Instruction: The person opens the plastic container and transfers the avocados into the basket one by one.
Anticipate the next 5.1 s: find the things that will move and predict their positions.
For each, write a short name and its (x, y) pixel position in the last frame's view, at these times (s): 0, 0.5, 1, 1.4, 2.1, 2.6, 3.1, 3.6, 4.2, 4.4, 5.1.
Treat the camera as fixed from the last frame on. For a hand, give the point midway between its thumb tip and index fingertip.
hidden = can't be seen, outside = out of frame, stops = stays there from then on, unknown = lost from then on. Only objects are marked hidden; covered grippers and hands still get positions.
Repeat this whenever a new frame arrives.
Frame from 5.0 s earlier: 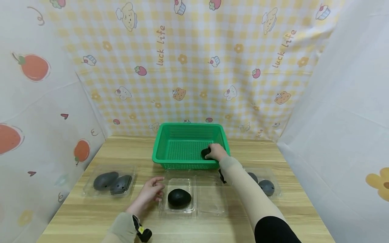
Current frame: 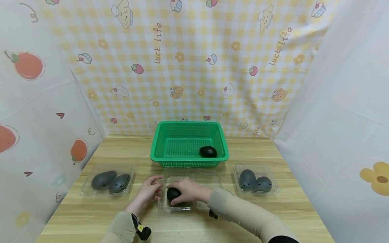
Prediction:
dark avocado: (177, 195) (178, 190) (179, 186) (179, 184) (182, 177) (184, 173) (185, 170) (186, 167) (188, 163) (189, 161) (190, 155)
right hand: (166, 197) (166, 193) (168, 189) (169, 186) (171, 180) (173, 176) (175, 172) (176, 169) (177, 164) (178, 163) (179, 157)

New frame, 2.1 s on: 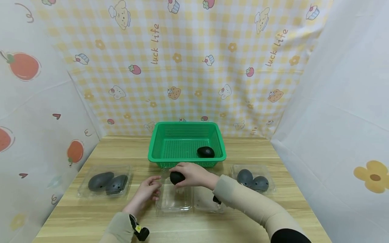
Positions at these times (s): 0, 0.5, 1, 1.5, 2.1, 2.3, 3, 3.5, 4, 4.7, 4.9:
dark avocado: (180, 178) (182, 173) (183, 170) (184, 167) (186, 163) (187, 161) (187, 155) (188, 152) (188, 150) stops
right hand: (169, 181) (171, 177) (172, 172) (174, 170) (175, 164) (176, 163) (177, 157) (178, 153) (178, 151) stops

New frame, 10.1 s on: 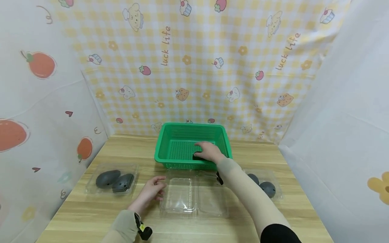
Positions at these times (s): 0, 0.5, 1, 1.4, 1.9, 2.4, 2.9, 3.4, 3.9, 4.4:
open clear plastic clamshell container: (195, 194) (195, 194) (195, 194) (195, 194) (195, 195) (190, 196) (180, 187) (171, 157) (152, 122) (134, 113)
left hand: (163, 182) (163, 184) (163, 184) (163, 185) (163, 188) (158, 187) (143, 176) (126, 154) (116, 137) (110, 134)
right hand: (192, 150) (206, 155) (231, 165) (249, 174) unknown

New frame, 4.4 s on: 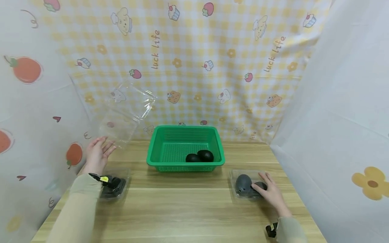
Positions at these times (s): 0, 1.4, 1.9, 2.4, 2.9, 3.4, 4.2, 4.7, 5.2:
open clear plastic clamshell container: (125, 116) (124, 131) (124, 133) (124, 137) (127, 141) (127, 145) stops
clear plastic container with two avocados: (252, 184) (252, 184) (252, 184) (252, 184) (252, 184) (252, 184) (252, 184) (250, 185) (244, 187)
left hand: (100, 139) (106, 153) (108, 154) (111, 154) (116, 159) (113, 160) (161, 140) (206, 186) (207, 194)

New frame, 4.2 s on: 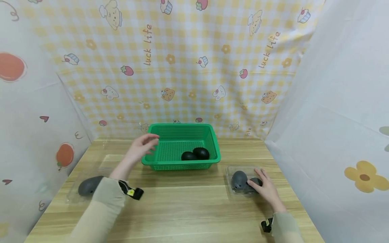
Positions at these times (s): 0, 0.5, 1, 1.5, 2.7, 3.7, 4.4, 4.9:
clear plastic container with two avocados: (247, 181) (246, 182) (240, 184) hidden (208, 188) (189, 190) (181, 191) (181, 191)
left hand: (156, 139) (202, 185) (204, 192) (204, 195) (187, 195) (165, 196) (156, 197) (156, 197)
right hand: (251, 176) (250, 177) (244, 180) unknown

